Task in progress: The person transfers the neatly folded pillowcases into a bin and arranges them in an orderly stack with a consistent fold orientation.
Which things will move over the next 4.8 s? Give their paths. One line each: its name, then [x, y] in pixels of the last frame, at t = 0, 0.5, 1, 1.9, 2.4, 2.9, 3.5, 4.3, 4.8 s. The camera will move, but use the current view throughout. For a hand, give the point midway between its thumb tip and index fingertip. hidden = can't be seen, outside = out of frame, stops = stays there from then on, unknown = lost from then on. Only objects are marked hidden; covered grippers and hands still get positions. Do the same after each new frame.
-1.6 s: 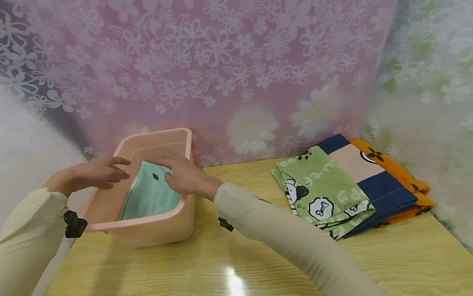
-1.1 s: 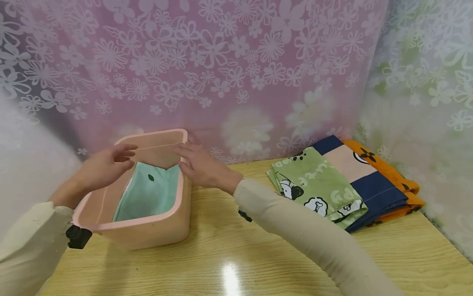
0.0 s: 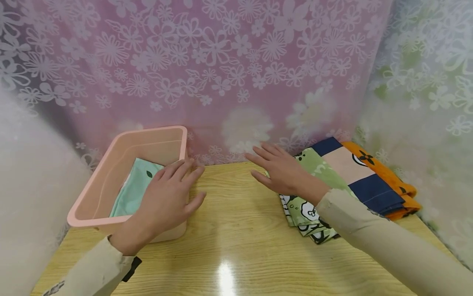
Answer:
left hand: [208, 179] [229, 188] [246, 197] [262, 199] [268, 196] [276, 194] [278, 193] [288, 191] [294, 192]
right hand: [254, 165] [273, 170] [287, 174] [312, 174] [326, 163] [333, 164] [335, 168] [334, 173] [333, 175]

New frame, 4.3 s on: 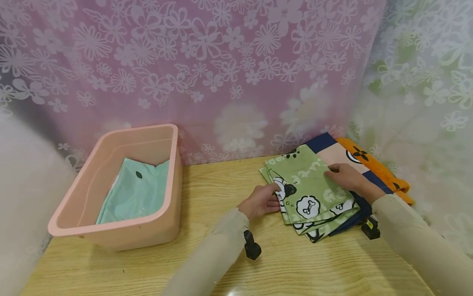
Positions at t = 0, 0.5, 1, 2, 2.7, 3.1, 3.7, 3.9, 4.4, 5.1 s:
green cartoon dog pillowcase: [307, 189] [308, 188] [307, 189] [312, 191] [308, 189] [302, 183] [293, 179] [283, 179] [270, 174] [232, 158]
left hand: [283, 189] [289, 191] [288, 192] [286, 193] [279, 187] [269, 176] [255, 161] [251, 157] [236, 148] [206, 137]
right hand: [329, 170] [328, 172] [330, 171] [330, 171] [325, 165] [318, 159] [311, 148] [307, 146] [296, 141] [267, 133]

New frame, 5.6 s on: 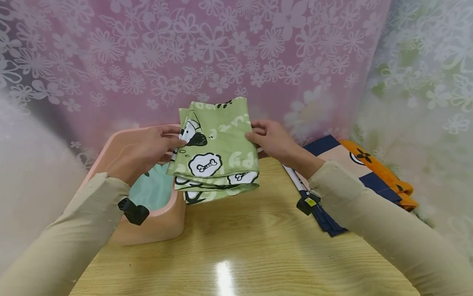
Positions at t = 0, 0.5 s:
green cartoon dog pillowcase: [215, 148] [192, 150]
left hand: [191, 135] [173, 136]
right hand: [253, 129] [229, 133]

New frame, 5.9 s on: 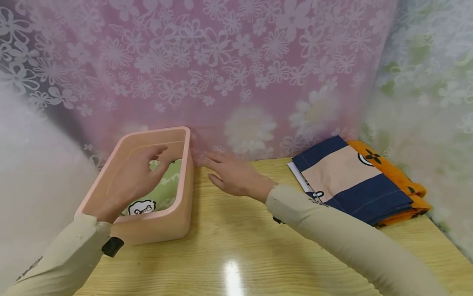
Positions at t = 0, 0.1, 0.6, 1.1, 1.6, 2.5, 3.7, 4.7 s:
left hand: [176, 152] [183, 155] [219, 173] [245, 193] [264, 206] [285, 206] [301, 194] [320, 192]
right hand: [209, 168] [216, 168] [247, 170] [280, 175] [309, 182] [351, 173] [373, 165] [369, 170]

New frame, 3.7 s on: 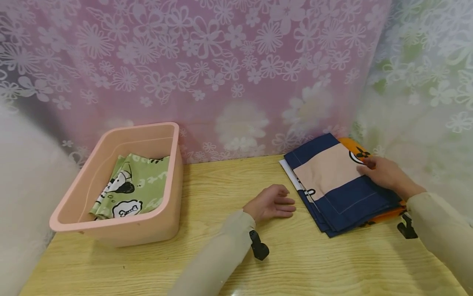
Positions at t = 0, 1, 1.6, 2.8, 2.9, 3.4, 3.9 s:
navy and peach pillowcase: [338, 181] [336, 180] [334, 179] [336, 178] [335, 177] [332, 179] [312, 169]
left hand: [293, 192] [312, 190] [316, 190] [312, 191] [311, 191] [300, 186] [283, 173]
right hand: [364, 163] [360, 167] [362, 170] [361, 160] [359, 159] [349, 159] [340, 153]

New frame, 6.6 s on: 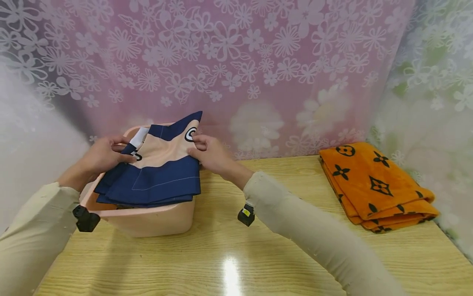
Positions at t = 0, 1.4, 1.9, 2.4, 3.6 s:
navy and peach pillowcase: [156, 163] [144, 169] [145, 171] [146, 174] [156, 182]
right hand: [195, 143] [177, 149] [177, 151] [177, 154] [206, 160]

